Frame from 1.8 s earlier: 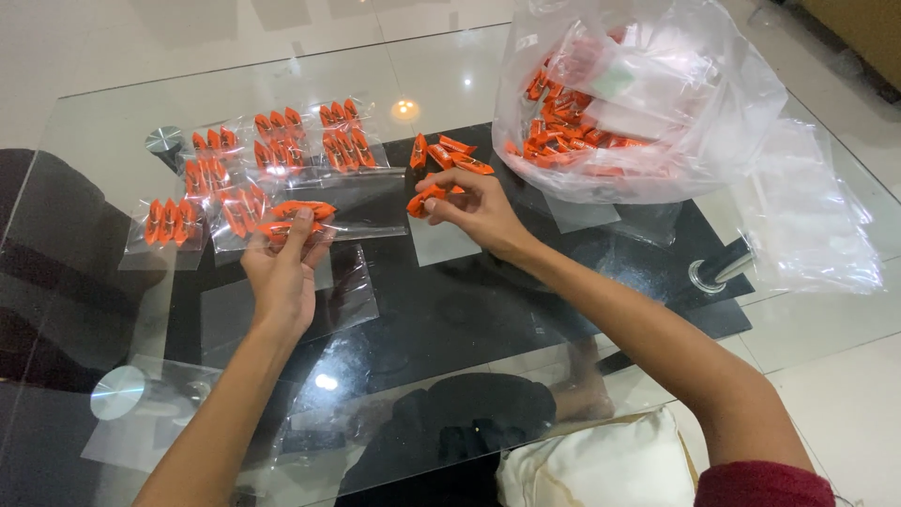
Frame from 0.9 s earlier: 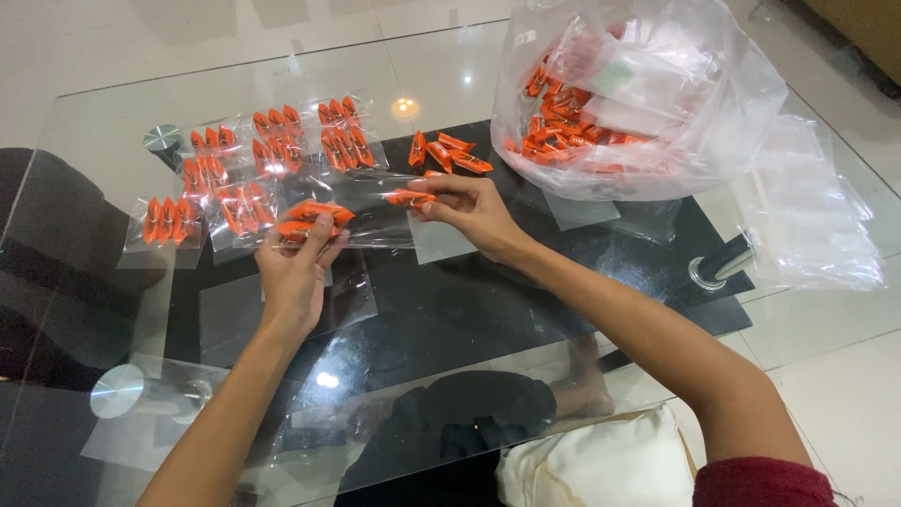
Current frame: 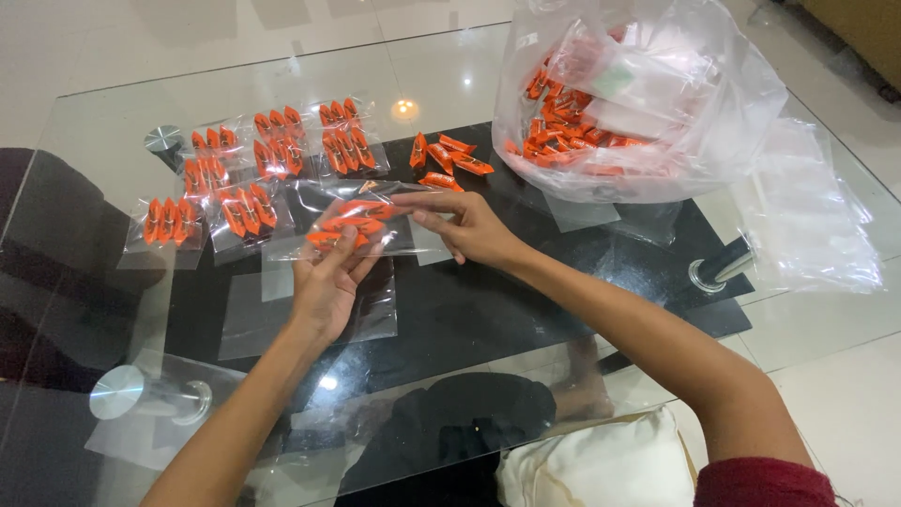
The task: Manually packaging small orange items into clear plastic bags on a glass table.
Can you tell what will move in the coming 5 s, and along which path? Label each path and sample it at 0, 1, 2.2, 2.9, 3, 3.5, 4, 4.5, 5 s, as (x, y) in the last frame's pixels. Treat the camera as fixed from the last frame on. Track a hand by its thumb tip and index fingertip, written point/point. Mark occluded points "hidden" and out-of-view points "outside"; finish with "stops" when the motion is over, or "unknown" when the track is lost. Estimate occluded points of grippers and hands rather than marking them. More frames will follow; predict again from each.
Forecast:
clear plastic bag of orange candies: (352, 223) (323, 211) (388, 228) (390, 232) (390, 232) (391, 232) (394, 250) (394, 248) (402, 246)
left hand: (351, 229)/(342, 205) (319, 222)/(312, 210) (373, 235)/(371, 221) (376, 239)/(370, 219) (376, 239)/(368, 220) (377, 237)/(369, 218) (399, 256)/(380, 221) (400, 261)/(372, 211) (410, 281)/(362, 203)
right hand: (414, 213)/(393, 197) (394, 248)/(391, 222) (398, 239)/(401, 199) (398, 239)/(393, 205) (399, 240)/(393, 205) (397, 236)/(389, 207) (394, 262)/(390, 216) (405, 214)/(397, 212) (418, 204)/(415, 183)

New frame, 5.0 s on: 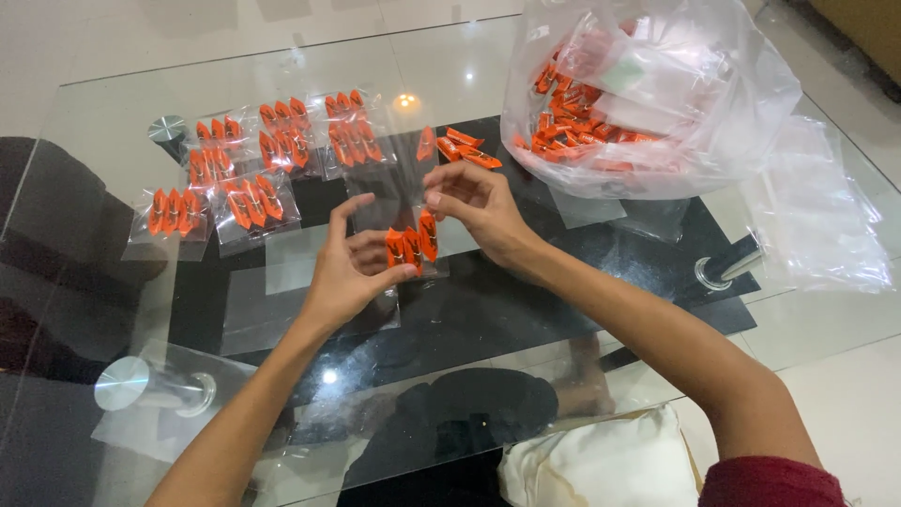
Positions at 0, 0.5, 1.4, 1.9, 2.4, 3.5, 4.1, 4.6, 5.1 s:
clear plastic bag of orange candies: (407, 239) (372, 217) (381, 226) (378, 224) (381, 222) (378, 223) (390, 225) (391, 224) (392, 240)
left hand: (415, 275)/(367, 195) (390, 244)/(325, 183) (379, 236)/(357, 192) (352, 234)/(354, 193) (355, 224)/(348, 191) (378, 231)/(370, 202) (386, 235)/(374, 208) (382, 230)/(377, 210) (379, 226)/(374, 212)
right hand: (424, 197)/(421, 175) (403, 230)/(398, 202) (410, 223)/(402, 201) (411, 239)/(402, 210) (406, 237)/(398, 216) (404, 235)/(399, 230) (403, 239)/(399, 215) (407, 237)/(403, 214) (404, 251)/(394, 217)

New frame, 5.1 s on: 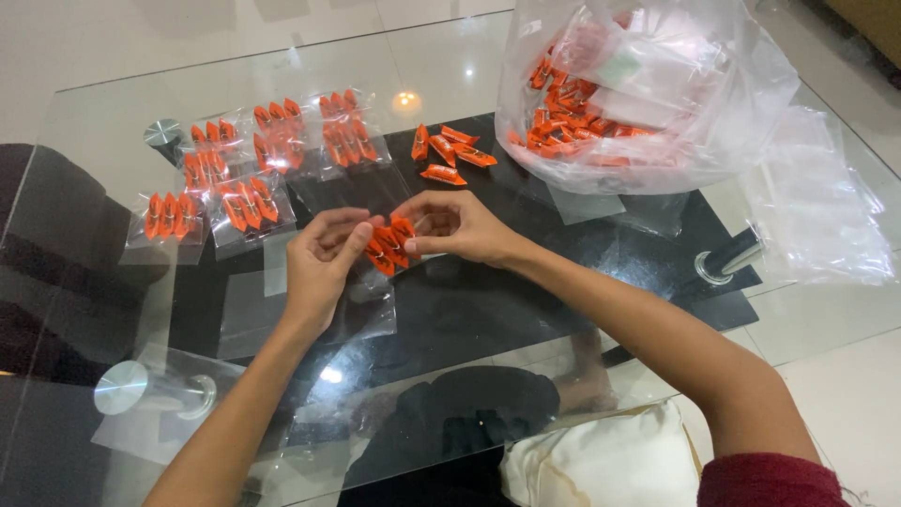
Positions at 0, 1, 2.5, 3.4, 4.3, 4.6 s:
clear plastic bag of orange candies: (387, 239) (399, 244) (389, 266) (410, 296) stops
left hand: (374, 225)/(369, 211) (386, 242)/(375, 209) (360, 285)/(346, 221) (379, 302)/(382, 236) (391, 289)/(387, 249) (391, 281)/(385, 248)
right hand: (400, 250)/(390, 216) (405, 218)/(400, 218) (436, 166)/(443, 116) (466, 241)/(443, 247) (454, 239)/(426, 238) (454, 235)/(428, 233)

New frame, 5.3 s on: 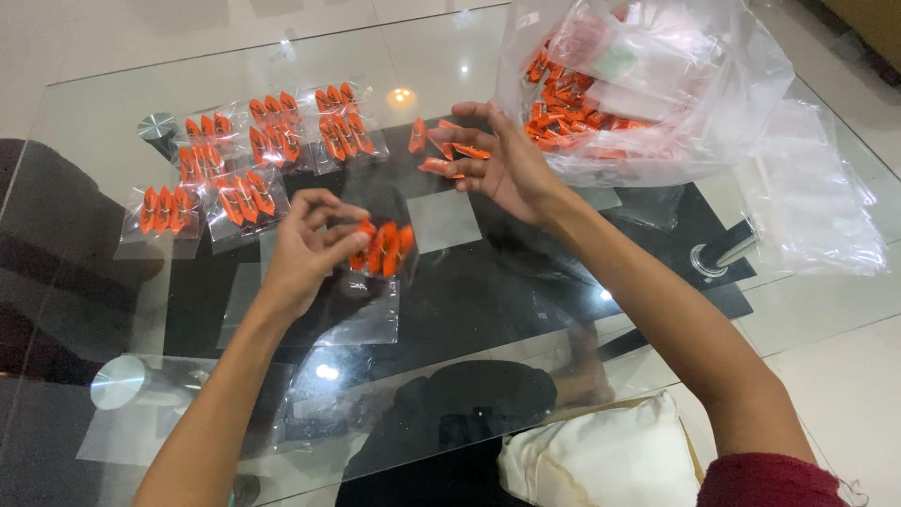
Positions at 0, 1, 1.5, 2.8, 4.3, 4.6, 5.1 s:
left hand: (366, 240)/(340, 203) (377, 238)/(356, 192) (379, 236)/(351, 189) (372, 239)/(361, 198) (360, 220)/(353, 190) (359, 214)/(358, 209) (352, 206)/(357, 209)
right hand: (494, 104)/(455, 113) (407, 217)/(397, 204) (401, 222)/(395, 208) (405, 216)/(400, 200) (407, 214)/(392, 185) (414, 203)/(405, 182) (410, 198)/(406, 167)

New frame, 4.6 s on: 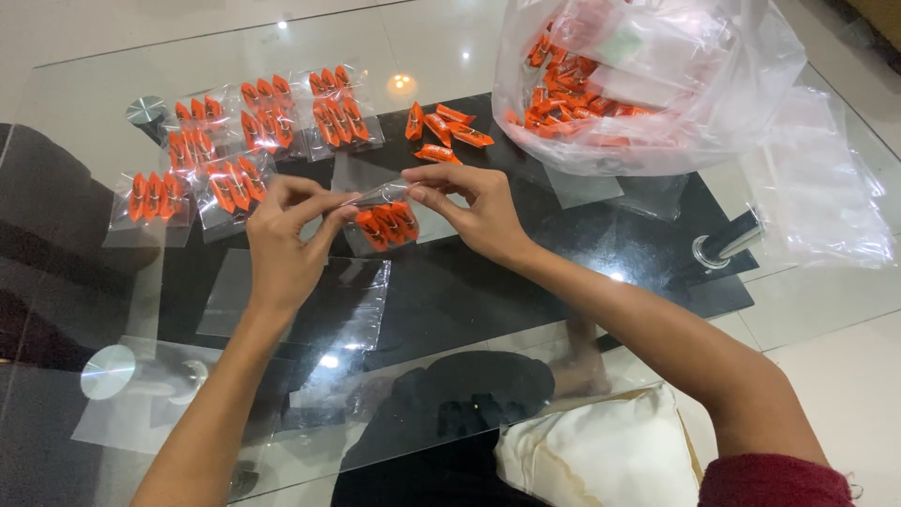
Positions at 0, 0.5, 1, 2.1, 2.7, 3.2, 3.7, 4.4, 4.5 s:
clear plastic bag of orange candies: (384, 221) (379, 218) (375, 213) (385, 196) (303, 176) (303, 170) (299, 167) (336, 163) (342, 162)
left hand: (353, 203)/(352, 197) (345, 194)/(351, 197) (335, 186)/(344, 189) (366, 217)/(351, 187) (292, 201)/(276, 195) (283, 195)/(261, 183) (279, 196)/(257, 180) (318, 192)/(315, 184) (321, 188)/(319, 183)
right hand: (410, 191)/(400, 169) (406, 186)/(401, 154) (403, 210)/(398, 184) (416, 199)/(413, 178) stops

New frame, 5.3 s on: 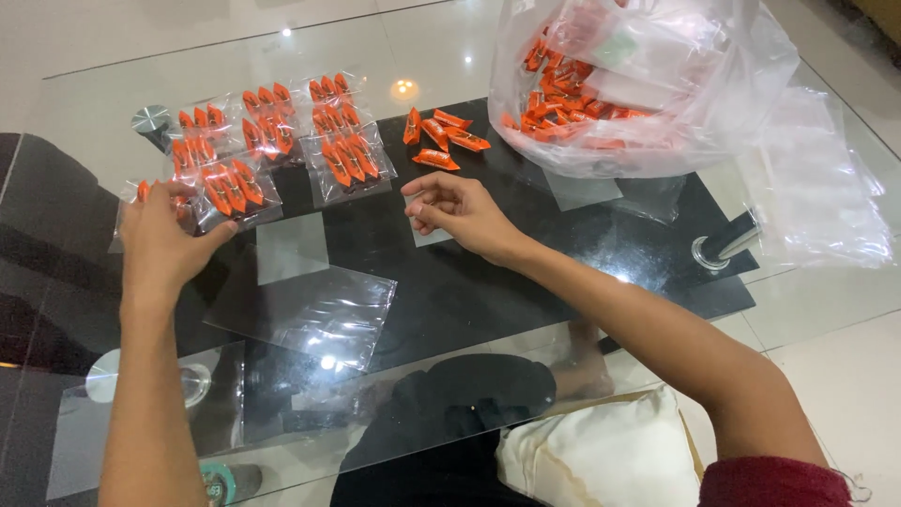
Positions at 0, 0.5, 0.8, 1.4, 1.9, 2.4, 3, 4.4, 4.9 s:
clear packet of three orange candies: (232, 187) (261, 184) (268, 183) (269, 181) (272, 177) stops
clear packet of three orange candies: (149, 196) (149, 196) (149, 196) (149, 196) (149, 196) (160, 203) (191, 197) stops
empty clear plastic bag: (301, 306) (301, 306) (301, 306) (301, 306) (301, 306) (301, 306) (301, 306) (318, 297) (391, 298)
left hand: (232, 227)/(192, 194) (244, 225)/(235, 197) (251, 215)/(237, 190) (259, 204)/(230, 203) (267, 201)/(234, 191) (140, 218)/(101, 228) (180, 211)/(144, 215) (248, 247)/(240, 246) (341, 237)/(346, 211)

